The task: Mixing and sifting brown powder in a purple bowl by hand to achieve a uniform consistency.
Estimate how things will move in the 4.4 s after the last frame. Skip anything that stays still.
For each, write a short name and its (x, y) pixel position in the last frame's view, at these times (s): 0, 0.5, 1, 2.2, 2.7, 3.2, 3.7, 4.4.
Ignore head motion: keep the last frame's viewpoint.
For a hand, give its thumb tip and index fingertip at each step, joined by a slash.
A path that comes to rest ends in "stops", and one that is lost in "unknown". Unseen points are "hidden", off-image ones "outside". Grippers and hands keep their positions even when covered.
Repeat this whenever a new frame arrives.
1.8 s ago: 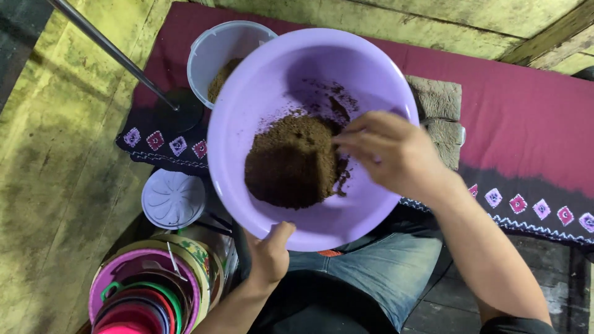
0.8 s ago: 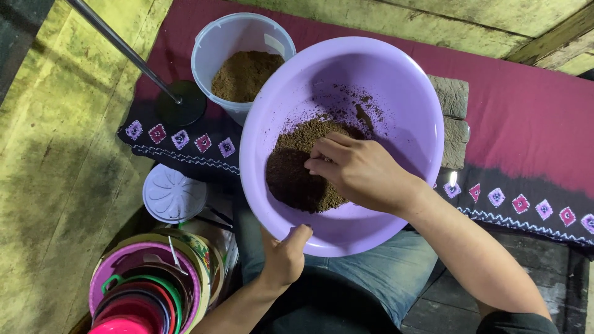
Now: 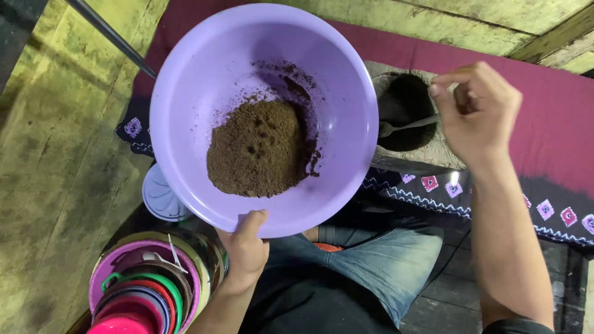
purple plastic bowl: (264, 120) (289, 121) (305, 124) (259, 110) (281, 113) (281, 115) (228, 113) (305, 115)
left hand: (260, 209)/(251, 207) (275, 215)/(275, 234) (292, 213)/(292, 230) (283, 200)/(266, 184) (290, 205)/(296, 212) (289, 210)/(292, 212) (259, 206)/(260, 218) (274, 204)/(267, 201)
right hand: (434, 81)/(437, 82) (385, 131)/(384, 139) (333, 177)/(337, 185) (412, 95)/(410, 95) (313, 176)/(324, 169) (333, 161)/(330, 154) (395, 112)/(397, 101) (431, 132)/(414, 88)

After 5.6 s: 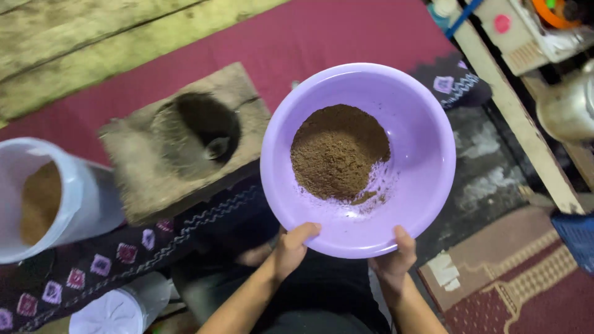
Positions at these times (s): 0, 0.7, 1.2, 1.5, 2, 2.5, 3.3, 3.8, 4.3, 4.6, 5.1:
purple plastic bowl: (357, 161) (363, 166) (370, 169) (363, 170) (343, 173) (324, 185) (296, 180) (158, 174) (36, 239) (37, 244) (102, 212)
left hand: (317, 227)/(324, 205) (319, 222)/(318, 207) (325, 219)/(328, 204) (321, 225)/(310, 230) (308, 241)/(299, 247) (297, 257)/(296, 234) (268, 265)/(268, 240) (180, 273)/(178, 280) (107, 324)/(88, 325) (112, 325)/(93, 329) (173, 302)/(172, 301)
right hand: (398, 231)/(390, 191) (378, 221)/(384, 230) (386, 235)/(384, 234) (387, 234)/(396, 247) (435, 188)/(445, 178) (361, 197)/(364, 187) (354, 188)/(354, 193) (237, 150)/(224, 147) (175, 123)/(169, 122) (173, 135)/(176, 131) (154, 220)/(159, 200)

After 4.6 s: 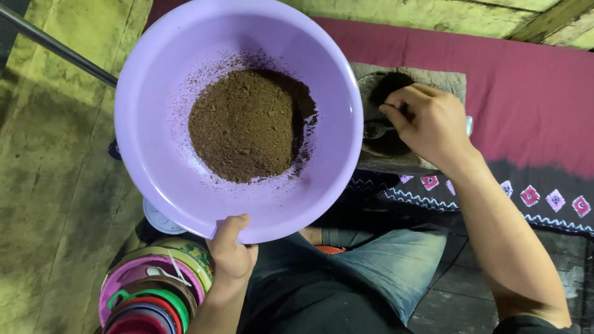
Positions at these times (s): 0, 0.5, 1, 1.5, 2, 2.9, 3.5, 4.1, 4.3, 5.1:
purple plastic bowl: (239, 120) (268, 123) (281, 124) (280, 128) (262, 125) (270, 128) (272, 128) (273, 127) (278, 128) (279, 129)
left hand: (243, 217)/(231, 210) (268, 229)/(269, 227) (274, 225)/(263, 243) (271, 227)/(277, 236) (267, 224)/(267, 223) (273, 225)/(257, 243) (276, 227)/(282, 235) (277, 229)/(286, 228) (279, 229)/(286, 231) (280, 227)/(284, 235)
right hand: (384, 105)/(387, 105) (322, 161)/(338, 149) (338, 151)/(337, 154) (358, 136)/(348, 129) (408, 92)/(404, 93) (336, 150)/(336, 154) (313, 165)/(331, 161) (339, 149)/(321, 147) (347, 154)/(331, 162) (340, 155)/(337, 165)

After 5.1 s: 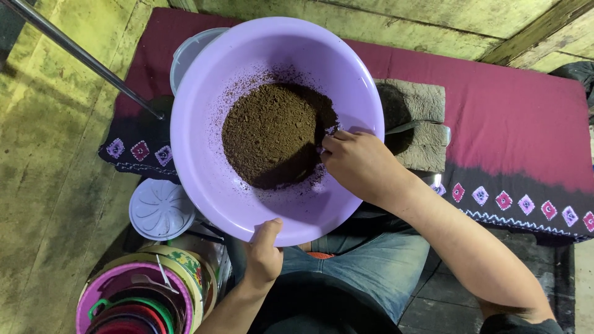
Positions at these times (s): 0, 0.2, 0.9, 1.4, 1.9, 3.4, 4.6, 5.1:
purple plastic bowl: (278, 132) (277, 133) (275, 90) (258, 77) (261, 98) (389, 148) (384, 208) (396, 139)
left hand: (278, 226)/(281, 234) (275, 223)/(261, 241) (266, 179)/(273, 176) (264, 165)/(251, 148) (256, 176)/(237, 157) (325, 216)/(331, 212) (347, 152)/(355, 150) (346, 191)/(351, 161)
right hand: (335, 156)/(333, 165) (343, 162)/(339, 174) (346, 125)/(345, 130) (372, 112)/(374, 118) (393, 131)/(390, 128) (398, 232)/(399, 233) (462, 229)/(437, 195) (422, 211)/(421, 176)

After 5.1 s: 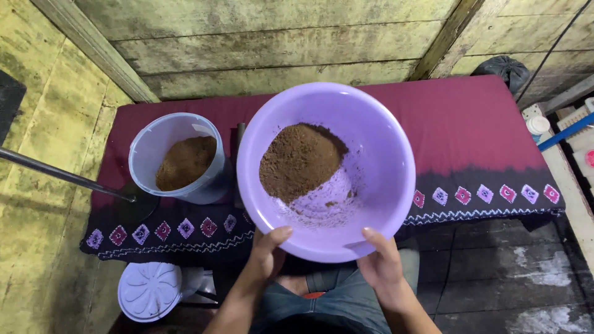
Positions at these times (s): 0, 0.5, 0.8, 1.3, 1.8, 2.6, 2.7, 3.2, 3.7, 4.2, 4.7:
purple plastic bowl: (326, 172) (321, 174) (316, 159) (309, 96) (303, 105) (294, 102) (287, 100) (268, 97) (264, 93) (235, 92) (248, 95)
left hand: (289, 230)/(294, 200) (283, 225)/(262, 224) (269, 219)/(259, 216) (270, 157)/(269, 164) (270, 164)/(257, 150) (272, 164)/(259, 150) (269, 163)/(255, 145) (265, 157)/(244, 134) (266, 156)/(245, 134) (264, 158)/(244, 137) (264, 161)/(245, 142)
right hand: (365, 229)/(363, 197) (365, 236)/(358, 220) (360, 225)/(353, 201) (344, 162)/(348, 145) (333, 150)/(341, 136) (325, 150)/(326, 139) (321, 147)/(320, 138) (309, 136)/(314, 138) (321, 146)/(314, 138) (330, 147)/(327, 146) (306, 136)/(301, 129)

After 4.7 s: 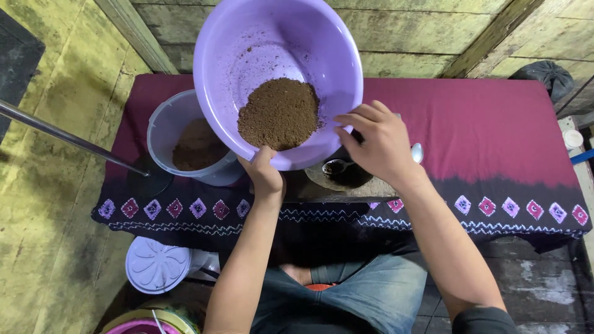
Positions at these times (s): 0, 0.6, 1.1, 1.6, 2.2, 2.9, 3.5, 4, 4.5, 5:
purple plastic bowl: (278, 80) (281, 82) (281, 81) (286, 80) (285, 82) (289, 81) (296, 83) (279, 81) stops
right hand: (338, 131)/(335, 123) (300, 151)/(308, 144) (303, 143)/(305, 139) (313, 144)/(312, 143) (347, 140)/(351, 136) (325, 102)/(328, 107) (348, 120)/(347, 126) (360, 166)/(363, 164) (377, 142)/(365, 118) (313, 175)/(289, 151)

